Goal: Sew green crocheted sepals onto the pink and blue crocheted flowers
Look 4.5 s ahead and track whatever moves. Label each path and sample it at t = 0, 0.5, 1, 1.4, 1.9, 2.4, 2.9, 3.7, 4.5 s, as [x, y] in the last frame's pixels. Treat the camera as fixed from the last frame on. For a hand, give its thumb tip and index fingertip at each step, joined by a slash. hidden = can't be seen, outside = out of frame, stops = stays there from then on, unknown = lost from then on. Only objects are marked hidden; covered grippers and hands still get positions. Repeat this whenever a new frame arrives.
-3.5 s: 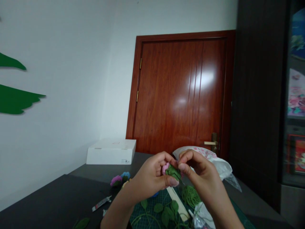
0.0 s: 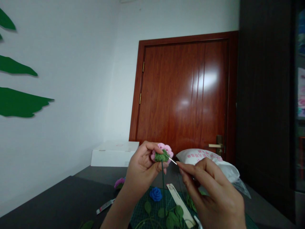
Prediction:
pink crocheted flower with green sepal and stem: [163, 155] [162, 155] [163, 154] [169, 155] [168, 159] [167, 160] [164, 159] stops
metal needle with green yarn: [173, 162] [173, 161] [174, 161] [176, 160] [174, 162] [172, 162] [169, 163] stops
left hand: [169, 164]/[161, 156] [168, 162]/[160, 153] [167, 161]/[161, 156] [171, 164]/[167, 156] [169, 163]/[171, 154] [164, 160]/[168, 156] [164, 157]/[162, 150] [159, 153]/[157, 155] [160, 154]/[158, 155]
right hand: [185, 173]/[177, 164] [186, 173]/[177, 165] [186, 174]/[177, 166] [185, 171]/[178, 166] [183, 172]/[175, 167] [178, 169]/[173, 168] [174, 166]/[170, 169] [171, 169]/[167, 170] [174, 167]/[168, 167]

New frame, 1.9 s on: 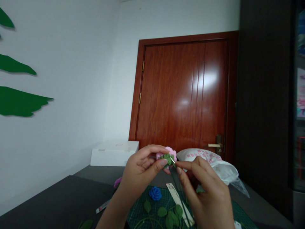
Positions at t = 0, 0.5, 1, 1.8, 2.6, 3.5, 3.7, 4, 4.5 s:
pink crocheted flower with green sepal and stem: [167, 158] [167, 159] [163, 159] [161, 158] [162, 158] [163, 161] [165, 164] [165, 169] [172, 186]
metal needle with green yarn: [173, 161] [172, 162] [168, 162] [165, 163] [166, 162] [167, 162] [167, 160] [166, 157] [182, 165]
left hand: [168, 162]/[170, 153] [163, 159]/[167, 155] [164, 156]/[162, 149] [159, 153]/[156, 154] [160, 154]/[157, 154] [163, 155]/[161, 159] [166, 160]/[163, 163] [168, 162]/[166, 165] [176, 182]/[175, 181]
right hand: [182, 172]/[175, 166] [177, 168]/[173, 167] [173, 166]/[169, 168] [170, 169]/[166, 170] [173, 166]/[167, 167] [172, 166]/[169, 171] [169, 165]/[171, 170] [174, 162]/[173, 155] [183, 155]/[181, 168]

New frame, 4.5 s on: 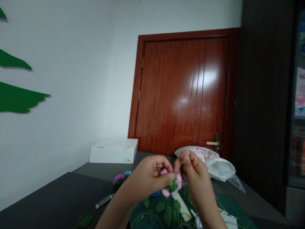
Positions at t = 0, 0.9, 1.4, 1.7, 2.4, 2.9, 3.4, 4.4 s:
pink crocheted flower with green sepal and stem: [172, 183] [168, 183] [164, 167] [162, 164] [159, 160] stops
metal needle with green yarn: [182, 162] [195, 148] [186, 149] [172, 159] [171, 160] [170, 161] [169, 161] [172, 164]
left hand: [176, 178]/[174, 178] [173, 178]/[171, 177] [166, 160]/[165, 162] [163, 158]/[164, 159] [159, 153]/[158, 156] [160, 153]/[159, 155] [164, 156]/[162, 157] [161, 160]/[162, 155]
right hand: [183, 152]/[181, 165] [186, 151]/[184, 164] [184, 157]/[185, 160] [182, 163]/[176, 163] [182, 169]/[176, 166] [181, 170]/[175, 166] [179, 170]/[173, 168] [182, 176]/[176, 171]

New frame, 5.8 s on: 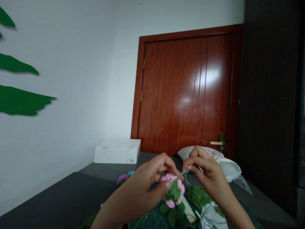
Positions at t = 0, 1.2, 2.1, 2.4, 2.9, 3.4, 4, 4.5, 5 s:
pink crocheted flower with green sepal and stem: [173, 190] [167, 173] [167, 171] [169, 168] [168, 170] [172, 182] [172, 181] [173, 185] [175, 192]
metal needle with green yarn: [181, 176] [180, 168] [179, 170] [181, 169] [180, 170] [184, 172] [184, 174] [185, 175] [185, 181]
left hand: [172, 185]/[179, 178] [171, 169]/[167, 166] [170, 167]/[170, 166] [168, 172]/[170, 164] [166, 174]/[169, 164] [170, 184]/[172, 174] [171, 183]/[172, 172] [172, 187]/[175, 176] [175, 192]/[175, 180]
right hand: [187, 162]/[183, 172] [197, 171]/[188, 170] [191, 181]/[182, 178] [193, 180]/[185, 176] [194, 177]/[184, 176] [196, 165]/[187, 170] [199, 166]/[188, 171] [197, 166]/[188, 172] [189, 165]/[187, 175]

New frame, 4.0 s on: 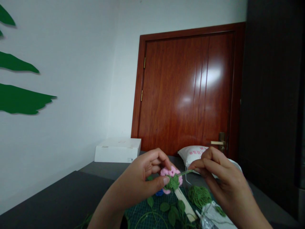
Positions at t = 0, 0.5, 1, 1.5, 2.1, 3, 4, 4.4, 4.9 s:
pink crocheted flower with green sepal and stem: [172, 180] [173, 183] [175, 191] [172, 180] [169, 174] [172, 181] [176, 194] stops
metal needle with green yarn: [184, 172] [186, 174] [185, 180] [188, 173] [184, 172] [186, 177] [185, 181] stops
left hand: [171, 182]/[173, 171] [173, 185]/[175, 175] [175, 191]/[175, 179] [171, 180]/[170, 174] [170, 175]/[166, 169] [170, 181]/[171, 176] [176, 194]/[172, 186] stops
right hand: [199, 165]/[188, 170] [198, 165]/[189, 171] [189, 164]/[187, 174] [204, 167]/[194, 171] [203, 182]/[190, 176] [201, 172]/[190, 174] [188, 165]/[187, 176] [186, 168]/[184, 179] [186, 170]/[184, 181]

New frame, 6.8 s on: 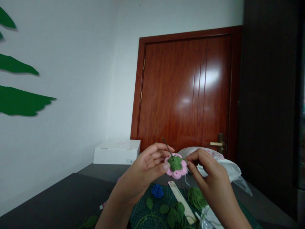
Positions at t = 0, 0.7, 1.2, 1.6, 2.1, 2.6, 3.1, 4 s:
pink crocheted flower with green sepal and stem: [175, 165] [171, 169] [179, 184] [182, 191] [171, 166] [169, 159] [167, 157] [169, 161]
metal needle with green yarn: [184, 160] [186, 164] [188, 168] [204, 156] [197, 150] [179, 159] [178, 161] [180, 165]
left hand: [173, 165]/[172, 152] [177, 177]/[177, 165] [186, 197]/[183, 182] [190, 206]/[191, 188] [177, 174]/[177, 161] [176, 167]/[171, 156] [173, 164]/[167, 153] [171, 171]/[173, 158]
right hand: [188, 162]/[188, 168] [186, 163]/[180, 157] [185, 156]/[187, 168] [204, 151]/[200, 168] [193, 155]/[191, 160] [189, 166]/[182, 164] [191, 171]/[182, 165] [199, 177]/[185, 166]

